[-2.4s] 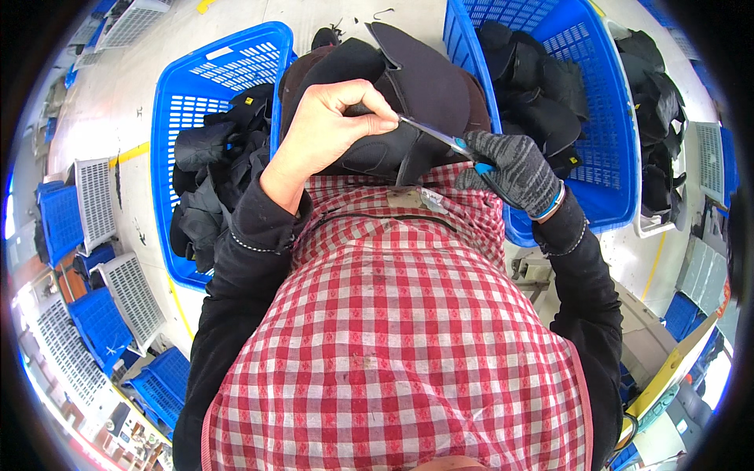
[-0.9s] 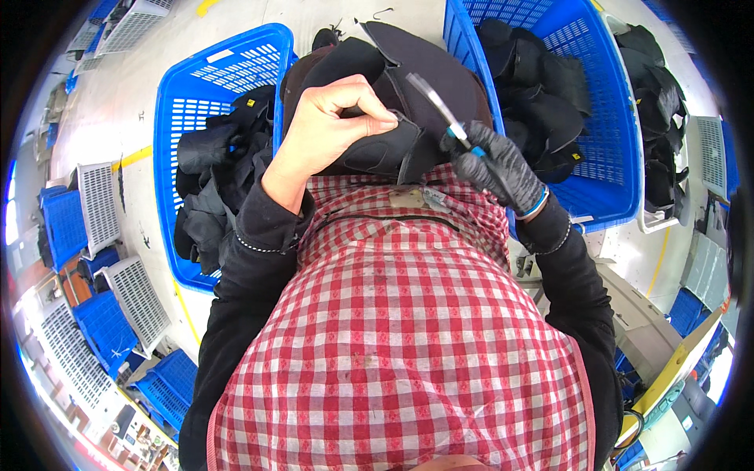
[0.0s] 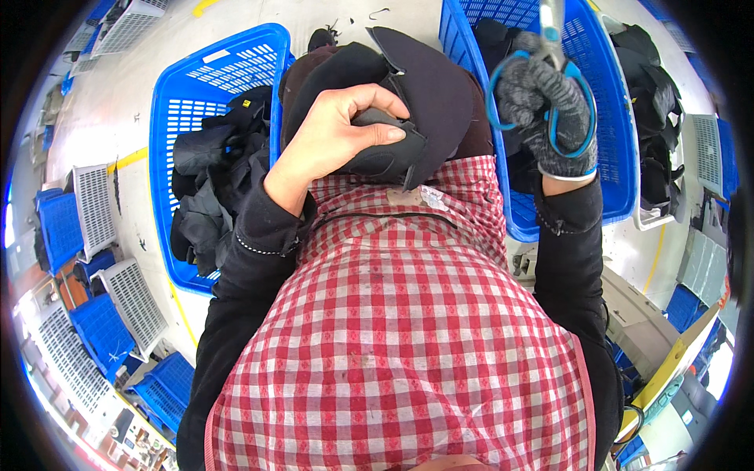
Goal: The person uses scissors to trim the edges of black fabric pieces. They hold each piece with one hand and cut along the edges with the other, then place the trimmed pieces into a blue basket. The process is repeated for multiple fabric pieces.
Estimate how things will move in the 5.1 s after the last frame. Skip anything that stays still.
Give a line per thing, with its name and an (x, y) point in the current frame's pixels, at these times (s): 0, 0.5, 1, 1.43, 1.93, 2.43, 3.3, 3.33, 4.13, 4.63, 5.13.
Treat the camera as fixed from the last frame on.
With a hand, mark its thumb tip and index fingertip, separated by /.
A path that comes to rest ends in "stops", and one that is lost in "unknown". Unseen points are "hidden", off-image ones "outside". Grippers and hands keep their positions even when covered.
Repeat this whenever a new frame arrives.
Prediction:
blue-handled scissors: (550, 45) (470, 96) (508, 91) (470, 90) (475, 124) (489, 125) (478, 151) (478, 151) (471, 145) (478, 93) (423, 140)
black fabric shoe upper: (389, 112) (390, 111) (332, 81) (352, 111) (403, 90) (419, 109) (416, 122) (416, 121) (413, 124) (373, 116) (355, 119)
left hand: (399, 134)/(400, 116) (391, 108)/(373, 90) (234, 44)/(259, 20) (342, 88)/(359, 77) (429, 98)/(413, 48) (430, 107)/(422, 81) (430, 125)/(425, 99) (429, 126)/(425, 99) (429, 118)/(423, 91) (386, 126)/(387, 108) (362, 100)/(349, 88)
right hand: (550, 75)/(523, 47) (447, 129)/(445, 107) (477, 106)/(482, 85) (417, 126)/(417, 77) (430, 123)/(438, 81) (468, 146)/(463, 113) (461, 178)/(454, 139) (460, 178)/(454, 140) (450, 166)/(452, 142) (472, 116)/(448, 96) (410, 167)/(402, 152)

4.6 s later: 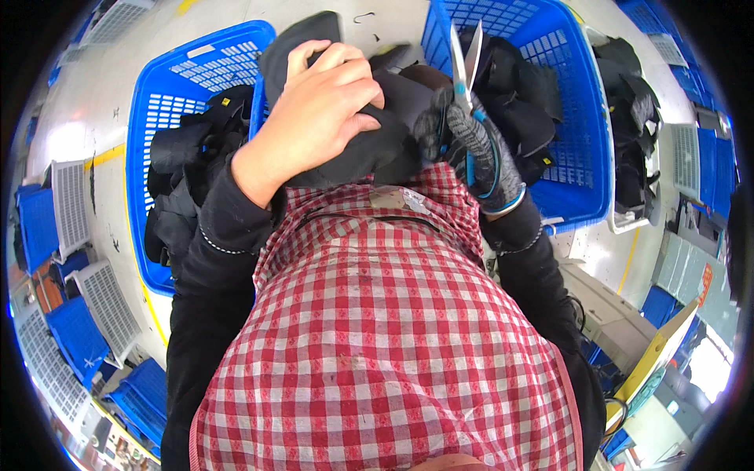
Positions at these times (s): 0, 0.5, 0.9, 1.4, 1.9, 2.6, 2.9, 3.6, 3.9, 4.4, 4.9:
blue-handled scissors: (464, 100) (406, 144) (410, 139) (413, 146) (422, 153) (417, 146) (413, 145) (413, 145) (411, 140) stops
black fabric shoe upper: (359, 118) (341, 120) (345, 118) (342, 121) (337, 120) (331, 120) stops
left hand: (371, 128)/(374, 110) (349, 101)/(337, 89) (358, 100)/(346, 88) (353, 111)/(344, 95) (359, 129)/(315, 41) (362, 130)/(319, 43) (362, 130)/(321, 44) (364, 129)/(322, 44) (369, 130)/(326, 45) unknown
right hand: (457, 122)/(434, 101) (393, 169)/(385, 154) (394, 161)/(382, 140) (410, 167)/(391, 157) (427, 185)/(406, 160) (417, 179)/(403, 156) (414, 175)/(398, 154) (412, 172)/(398, 153) (407, 170)/(395, 141) (404, 171)/(400, 145) (405, 161)/(402, 118)

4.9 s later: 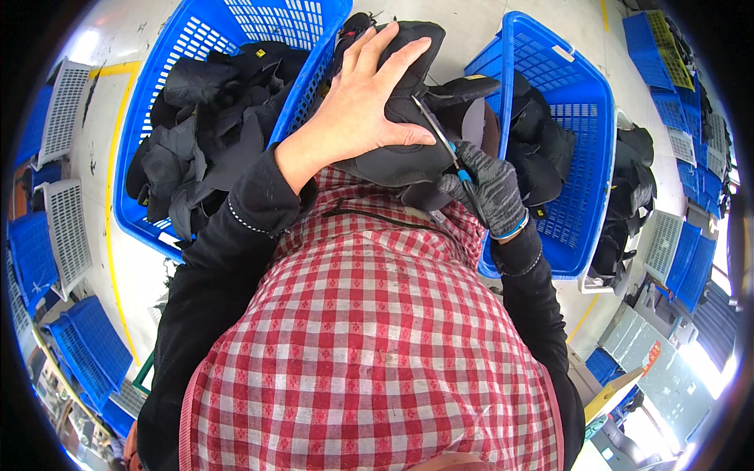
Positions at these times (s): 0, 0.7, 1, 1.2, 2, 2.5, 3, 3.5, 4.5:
blue-handled scissors: (454, 157) (445, 157) (448, 150) (476, 183) (464, 149) (461, 146) (453, 145) (458, 173) (449, 170)
black fabric shoe upper: (398, 114) (385, 112) (392, 30) (411, 69) (411, 66) (410, 65) (407, 64) (426, 93) (422, 101)
left hand: (426, 144)/(430, 48) (343, 145)/(351, 137) (369, 26)/outside (415, 46)/(425, 13) (415, 41)/(428, 19) (414, 41)/(427, 15) (398, 46)/outside (366, 107)/(404, 84) (351, 108)/(398, 101)
right hand: (441, 178)/(451, 139) (422, 185)/(440, 147) (424, 190)/(434, 154) (471, 224)/(455, 186) (461, 172)/(445, 155) (457, 167)/(441, 154) (446, 169)/(435, 153) (448, 203)/(441, 181) (443, 198)/(436, 184)

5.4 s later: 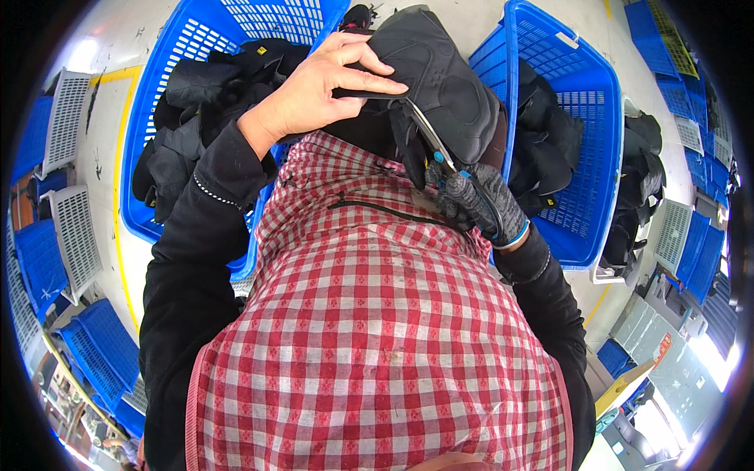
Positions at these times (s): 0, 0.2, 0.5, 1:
blue-handled scissors: (447, 158) (445, 155) (449, 151) (463, 159)
right hand: (441, 215)/(430, 172) (443, 198)/(433, 167) (439, 178)/(437, 150) (440, 153)/(443, 124)

